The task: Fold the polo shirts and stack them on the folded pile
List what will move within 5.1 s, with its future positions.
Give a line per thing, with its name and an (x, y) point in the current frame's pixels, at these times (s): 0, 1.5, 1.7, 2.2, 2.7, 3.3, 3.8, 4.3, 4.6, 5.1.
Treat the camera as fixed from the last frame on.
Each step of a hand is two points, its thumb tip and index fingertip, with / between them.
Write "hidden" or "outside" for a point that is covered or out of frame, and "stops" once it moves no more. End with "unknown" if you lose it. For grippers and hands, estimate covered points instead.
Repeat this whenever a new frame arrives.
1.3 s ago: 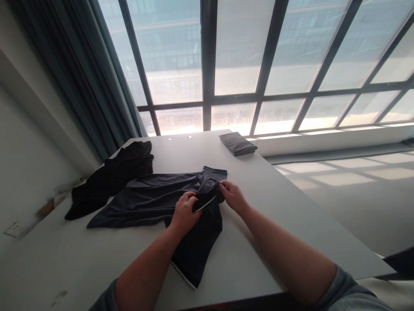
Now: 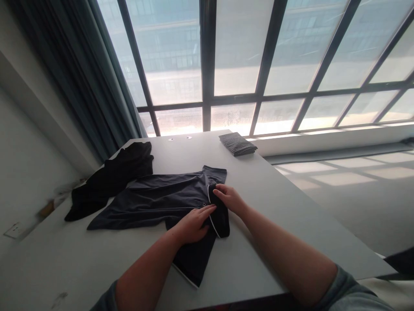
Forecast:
navy polo shirt with white trim: (171, 200) (167, 200) (166, 201) (162, 200) (161, 199) (164, 195) (181, 202) (206, 182) (206, 155) (165, 146)
left hand: (205, 227)/(217, 207) (199, 204)/(198, 196) (195, 205)/(197, 197) (186, 197)/(186, 197) (188, 205)/(196, 201) (180, 207)/(189, 209) (153, 156)/(166, 163) (141, 76)/(119, 76) outside outside
right hand: (213, 190)/(215, 195) (208, 199)/(201, 191) (203, 217)/(196, 197) (209, 218)/(201, 204) (214, 211)/(205, 205) (235, 191)/(226, 183) (240, 145)/(234, 154) (248, 26)/(257, 14) outside unknown

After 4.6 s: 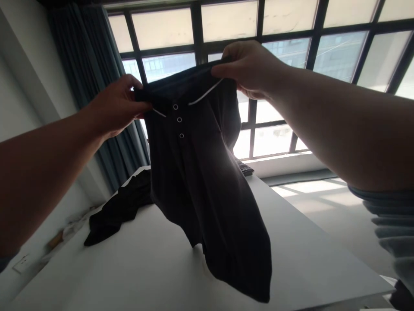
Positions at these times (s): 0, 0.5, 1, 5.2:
navy polo shirt with white trim: (204, 181) (175, 176) (194, 176) (198, 161)
left hand: (151, 100)/(145, 95) (154, 90)/(149, 94) (151, 103)/(150, 111) (48, 57)/(48, 41)

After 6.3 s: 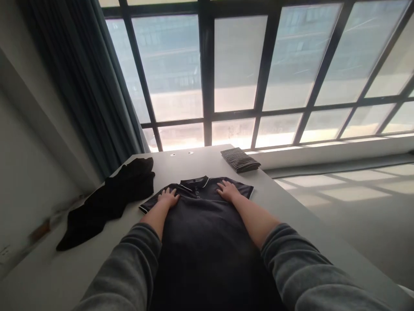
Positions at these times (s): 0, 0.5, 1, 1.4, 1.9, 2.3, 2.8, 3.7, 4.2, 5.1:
navy polo shirt with white trim: (207, 244) (208, 242) (208, 243) (211, 246) (211, 246) (211, 239) (211, 241) (212, 254) (214, 257) (215, 267)
left hand: (172, 186)/(167, 179) (166, 192)/(161, 189) (164, 193)/(161, 190) (163, 206)/(159, 199) (155, 206)/(147, 203) (163, 205)/(160, 198) (162, 206)/(153, 201) outside/(180, 301) unknown
right hand: (216, 190)/(218, 183) (226, 183)/(229, 178) (234, 188)/(234, 182) (238, 192)/(238, 186) (244, 190)/(247, 184) (240, 197)/(238, 189) (248, 193)/(250, 187) (266, 285)/(256, 257) outside (229, 249)/(222, 227)

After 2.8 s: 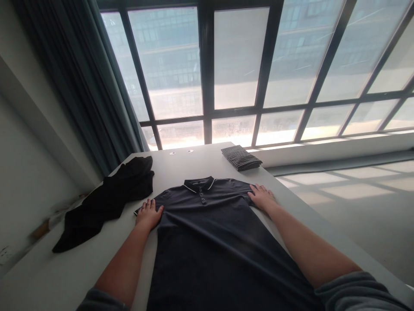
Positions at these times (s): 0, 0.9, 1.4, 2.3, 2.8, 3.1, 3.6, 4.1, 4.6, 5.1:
navy polo shirt with white trim: (212, 241) (214, 255) (215, 258) (216, 268) (216, 263) (214, 259) (214, 252) (212, 245) (214, 244) (210, 236)
left hand: (161, 206)/(153, 200) outside/(180, 305) unknown
right hand: (249, 192)/(251, 185) (269, 288)/(259, 259) outside (230, 250)/(223, 227) (234, 237)/(232, 221) (214, 214)/(215, 202) (217, 205)/(221, 195) (217, 206)/(220, 196) (215, 201)/(219, 193) (204, 186)/(205, 183)

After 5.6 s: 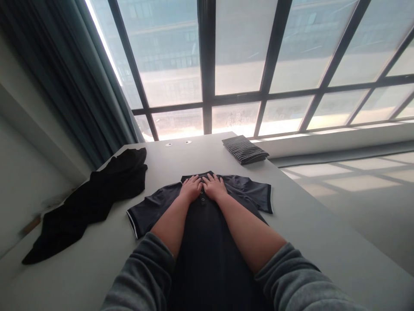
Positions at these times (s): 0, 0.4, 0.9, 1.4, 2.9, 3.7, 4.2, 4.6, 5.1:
left hand: (202, 184)/(202, 179) (202, 184)/(202, 180) (202, 184)/(202, 180) (197, 180)/(197, 177) (192, 181)/(183, 176) (186, 189)/(180, 182) (185, 188)/(179, 181) (165, 201)/(164, 193) (151, 210)/(145, 203)
right hand: (204, 184)/(203, 177) (204, 184)/(203, 178) (203, 184)/(204, 177) (205, 184)/(205, 178) (207, 180)/(213, 173) (216, 179)/(218, 178) (218, 183)/(221, 175) stops

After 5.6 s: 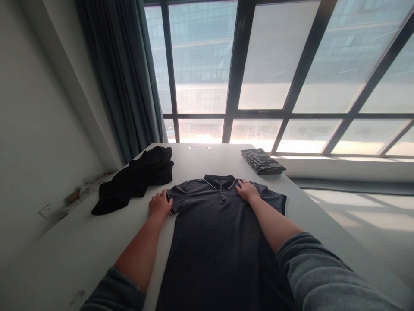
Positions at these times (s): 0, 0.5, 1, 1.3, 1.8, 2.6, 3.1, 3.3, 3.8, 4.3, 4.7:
navy polo shirt with white trim: (218, 239) (213, 238) (216, 238) (216, 239) (217, 237) (216, 234) (214, 232) (213, 234) (212, 234) (218, 233) (226, 234)
left hand: (170, 199)/(165, 191) (170, 196)/(172, 192) (176, 192)/(175, 183) (178, 192)/(177, 180) (193, 213)/(202, 194) (180, 208)/(185, 208) (189, 221)/(190, 209) (191, 222)/(192, 210) (195, 222)/(194, 210) (198, 219)/(196, 205) (194, 215)/(195, 205)
right hand: (236, 186)/(239, 181) (196, 201)/(196, 191) (179, 213)/(182, 200) (179, 222)/(180, 206) (206, 189)/(203, 186) unknown

